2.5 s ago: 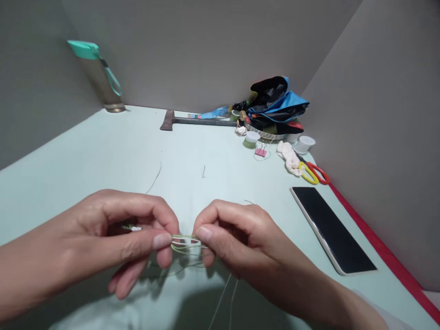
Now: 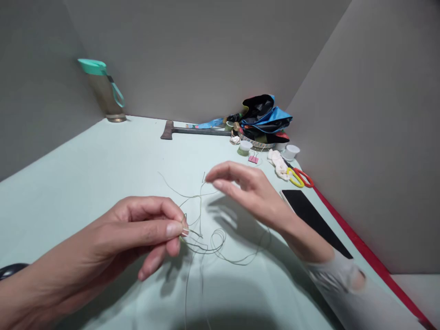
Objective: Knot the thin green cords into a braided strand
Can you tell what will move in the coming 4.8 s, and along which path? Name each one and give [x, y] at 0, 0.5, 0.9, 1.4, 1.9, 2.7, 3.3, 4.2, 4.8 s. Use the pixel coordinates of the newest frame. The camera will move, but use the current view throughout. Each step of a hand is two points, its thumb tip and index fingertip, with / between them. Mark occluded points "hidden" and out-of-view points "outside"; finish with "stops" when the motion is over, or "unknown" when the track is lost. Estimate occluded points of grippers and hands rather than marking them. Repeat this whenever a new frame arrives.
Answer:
green cord braid with loose strands: [184, 232] [184, 227] [181, 216] [177, 211] [193, 238] [178, 202] [197, 229] [192, 229] [191, 229]
left hand: [189, 224]/[180, 240] [198, 207]/[190, 216] [193, 208]/[182, 226] [191, 208]/[178, 228] [206, 229]/[190, 253] [193, 203]/[174, 212] [205, 217]/[193, 242] [203, 220]/[190, 245] [199, 219]/[187, 245]
right hand: [212, 179]/[209, 180] [205, 239]/[198, 252] [202, 260]/[196, 281] unknown

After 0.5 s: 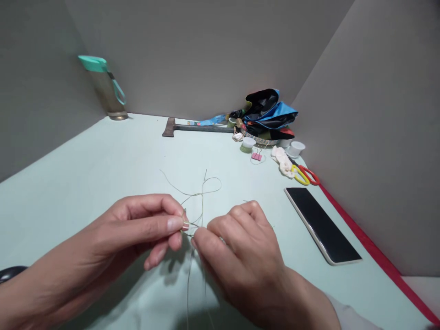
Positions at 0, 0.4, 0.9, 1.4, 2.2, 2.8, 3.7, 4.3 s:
green cord braid with loose strands: [186, 226] [183, 215] [179, 210] [196, 240] [179, 201] [200, 229] [194, 229] [193, 229]
left hand: [200, 206]/[193, 215] [196, 208]/[184, 225] [193, 208]/[180, 228] [209, 231]/[192, 255] [195, 203]/[176, 212] [208, 217]/[196, 242] [206, 220]/[192, 244] [201, 219]/[190, 245]
right hand: [208, 239]/[200, 252] [205, 261]/[198, 283] unknown

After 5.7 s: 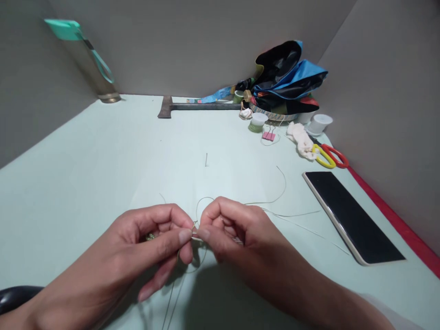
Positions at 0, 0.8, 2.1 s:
left hand: [202, 228]/[195, 248] [200, 228]/[188, 250] [197, 230]/[184, 254]
right hand: [197, 234]/[208, 247] [199, 237]/[204, 246] [204, 240]/[209, 255]

